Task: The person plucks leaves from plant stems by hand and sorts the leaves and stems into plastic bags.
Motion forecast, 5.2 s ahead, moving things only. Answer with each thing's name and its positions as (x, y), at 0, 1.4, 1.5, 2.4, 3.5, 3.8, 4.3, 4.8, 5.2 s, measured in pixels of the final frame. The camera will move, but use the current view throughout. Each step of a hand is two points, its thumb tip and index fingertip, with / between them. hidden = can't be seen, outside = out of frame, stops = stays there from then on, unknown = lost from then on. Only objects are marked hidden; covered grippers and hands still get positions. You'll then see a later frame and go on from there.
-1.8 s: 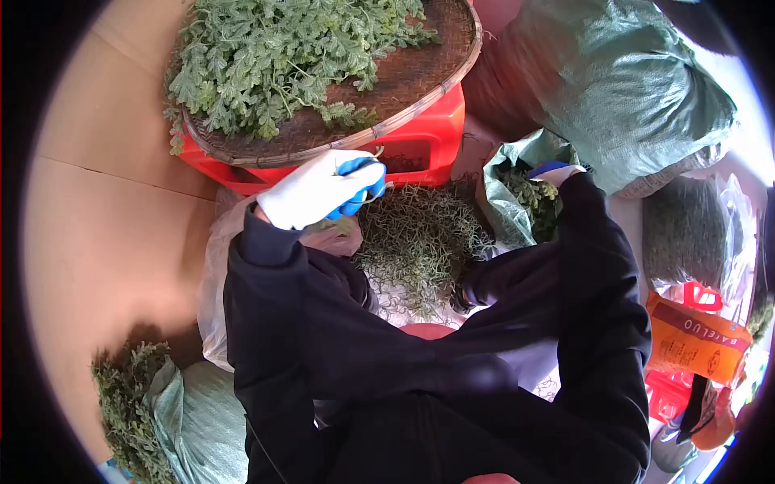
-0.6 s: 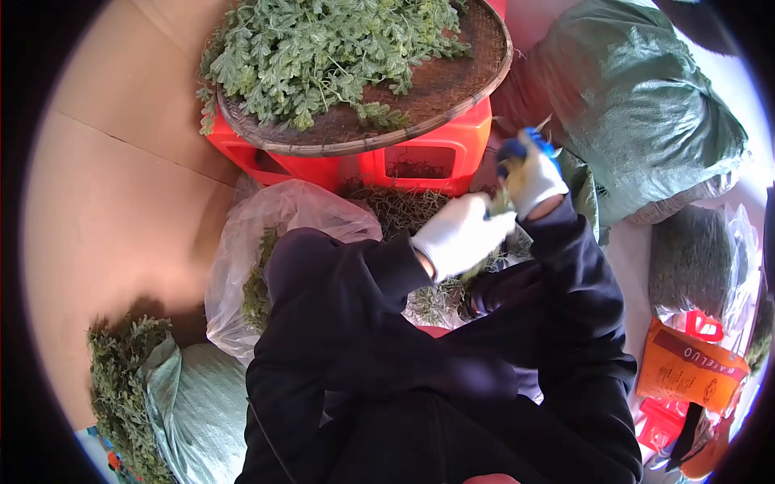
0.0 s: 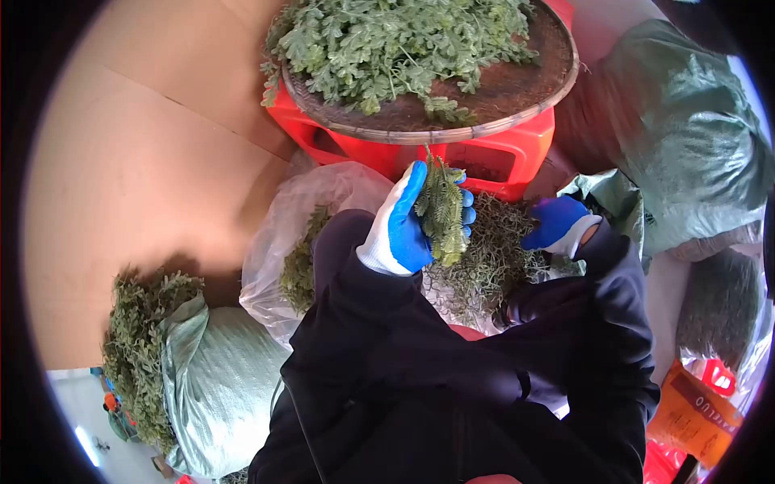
branched leafy green sprig: (447, 110) (447, 110) (447, 110) (525, 186) (515, 168) (518, 170) (515, 199) (498, 176) (506, 203)
left hand: (412, 164)/(459, 175) (328, 126)/(313, 108) (401, 98)/(386, 72) (545, 274)/(544, 259) (405, 96)/(467, 100) (396, 89)/(463, 96) (479, 171)/(483, 163) (425, 116)/(440, 108) (455, 169)/(457, 118)
right hand: (529, 236)/(536, 223) (513, 255)/(501, 237) (507, 246)/(504, 229) (561, 159)/(531, 136) (569, 184)/(540, 192) (574, 176)/(541, 186) (585, 172)/(539, 171) (583, 193)/(543, 196) (546, 215)/(526, 213)

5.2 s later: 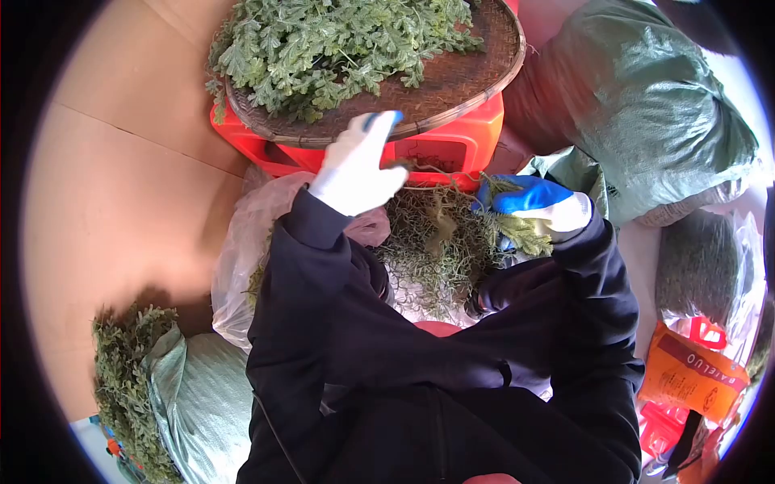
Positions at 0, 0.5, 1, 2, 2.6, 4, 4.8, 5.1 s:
branched leafy green sprig: (458, 197) (460, 201) (455, 193) (451, 184) (448, 206) (421, 180) (287, 135) (484, 196)
left hand: (401, 169)/(397, 116) (448, 197)/(459, 151) (456, 198)/(451, 181) (428, 193)/(425, 181) (442, 204)/(434, 200) (409, 118)/(429, 154) (258, 98)/(276, 104) (440, 223)/(466, 154)
right hand: (499, 204)/(479, 205) (512, 178)/(475, 185) (477, 200)/(473, 147) (560, 187)/(565, 179) (579, 178)/(579, 178) (560, 188)/(572, 180) (438, 286)/(432, 275) (518, 144)/(487, 150)

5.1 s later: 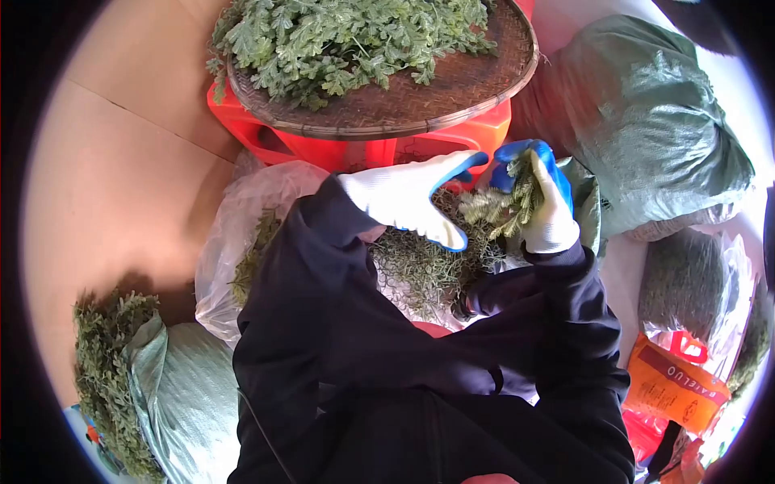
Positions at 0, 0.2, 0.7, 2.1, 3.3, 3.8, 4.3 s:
branched leafy green sprig: (499, 203) (499, 179) (454, 155) hidden hidden hidden hidden
long-stemmed leafy green sprig: hidden hidden hidden hidden (372, 80) (439, 69) (503, 202)
left hand: (450, 226)/(480, 159) (497, 216)/(508, 142) (466, 184)/(464, 183) (362, 81)/(357, 67) (360, 88)/(357, 70) (410, 54)/(409, 44) (466, 128)/(471, 125)
right hand: (537, 154)/(505, 157) (526, 155)/(488, 152) (497, 168)/(483, 146) (473, 242)/(457, 233) (468, 221)/(457, 211) (484, 195)/(469, 183) (546, 155)/(499, 153)

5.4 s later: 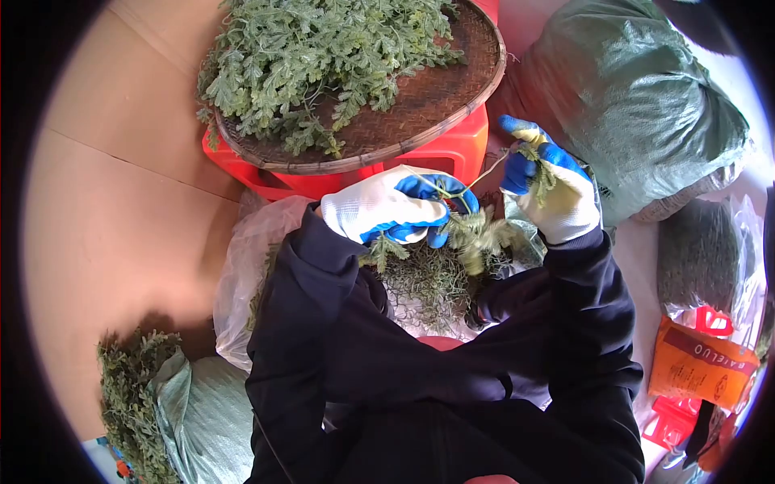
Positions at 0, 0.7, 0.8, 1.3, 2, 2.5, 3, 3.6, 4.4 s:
long-stemmed leafy green sprig: (466, 212) (453, 180) (455, 184) (442, 172) (440, 179) (458, 198) (442, 231) (447, 228) (377, 232)
left hand: (453, 211)/(467, 210) (427, 173)/(446, 161) (426, 179)/(447, 168) (409, 134)/(448, 144) (429, 148)/(450, 144) (451, 229)/(450, 212) (456, 215)/(456, 212) (430, 197)/(434, 201) (393, 192)/(382, 211)
right hand: (548, 152)/(507, 122) (503, 190)/(483, 185) (524, 175)/(498, 175) (517, 170)/(509, 137) (469, 215)/(462, 178) (501, 190)/(486, 134) (462, 256)/(451, 174) (481, 220)/(455, 189) (568, 197)/(559, 193)

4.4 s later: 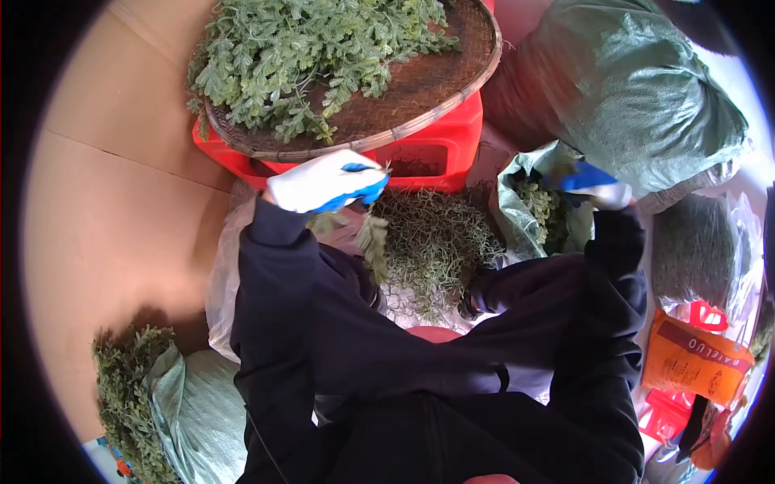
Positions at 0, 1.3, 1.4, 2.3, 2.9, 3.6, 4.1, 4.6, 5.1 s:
long-stemmed leafy green sprig: (367, 220) (460, 156) (474, 170) (186, 279) hidden hidden hidden hidden hidden
curved-stem leafy green sprig: hidden hidden hidden hidden hidden (332, 85) (476, 200) (493, 208) (486, 207)
left hand: (383, 179)/(373, 198) (431, 173)/(420, 108) (450, 207)/(455, 122) (205, 263)/(201, 264) (236, 200)/(212, 181) (325, 105)/(316, 94) (473, 292)/(501, 270) (482, 220)/(468, 129) (479, 221)/(481, 216)
right hand: (565, 186)/(555, 182) (486, 158)/(470, 142) (494, 159)/(469, 146) (470, 194)/(465, 183) (453, 255)/(442, 241) (451, 249)/(443, 226) (494, 164)/(447, 155) (522, 199)/(465, 167) (521, 201)/(467, 161)

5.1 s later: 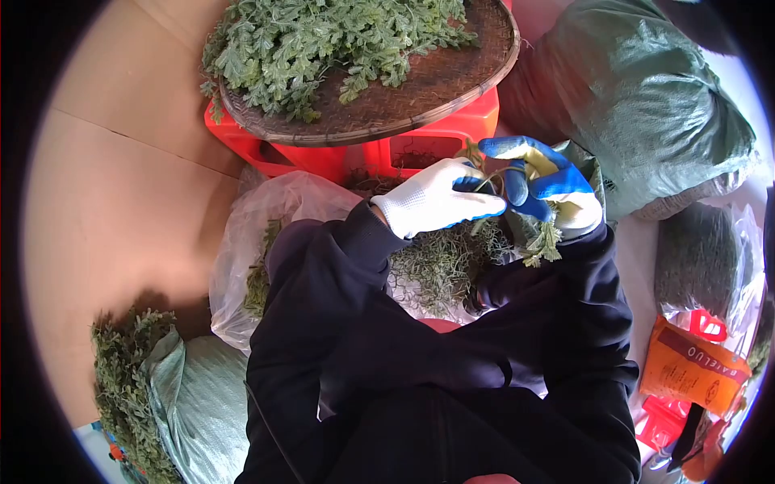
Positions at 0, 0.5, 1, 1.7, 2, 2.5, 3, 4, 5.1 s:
curved-stem leafy green sprig: (506, 196) (492, 179) (496, 167) (450, 197) (440, 194) (443, 182) (379, 168) (402, 157) (430, 168)
left hand: (498, 209)/(500, 205) (460, 144)/(469, 173) (475, 151)/(494, 167) (449, 129)/(473, 119) (458, 144)/(464, 113) (418, 111)/(438, 98) (386, 98)/(407, 94) (417, 122)/(436, 125) (430, 182)/(415, 193)
right hand: (543, 190)/(490, 149) (543, 151)/(555, 116) (485, 198)/(456, 165) (460, 225)/(430, 208) (468, 216)/(423, 203) (457, 240)/(445, 237) (534, 173)/(539, 159) (583, 200)/(588, 197) (476, 189)/(471, 131)

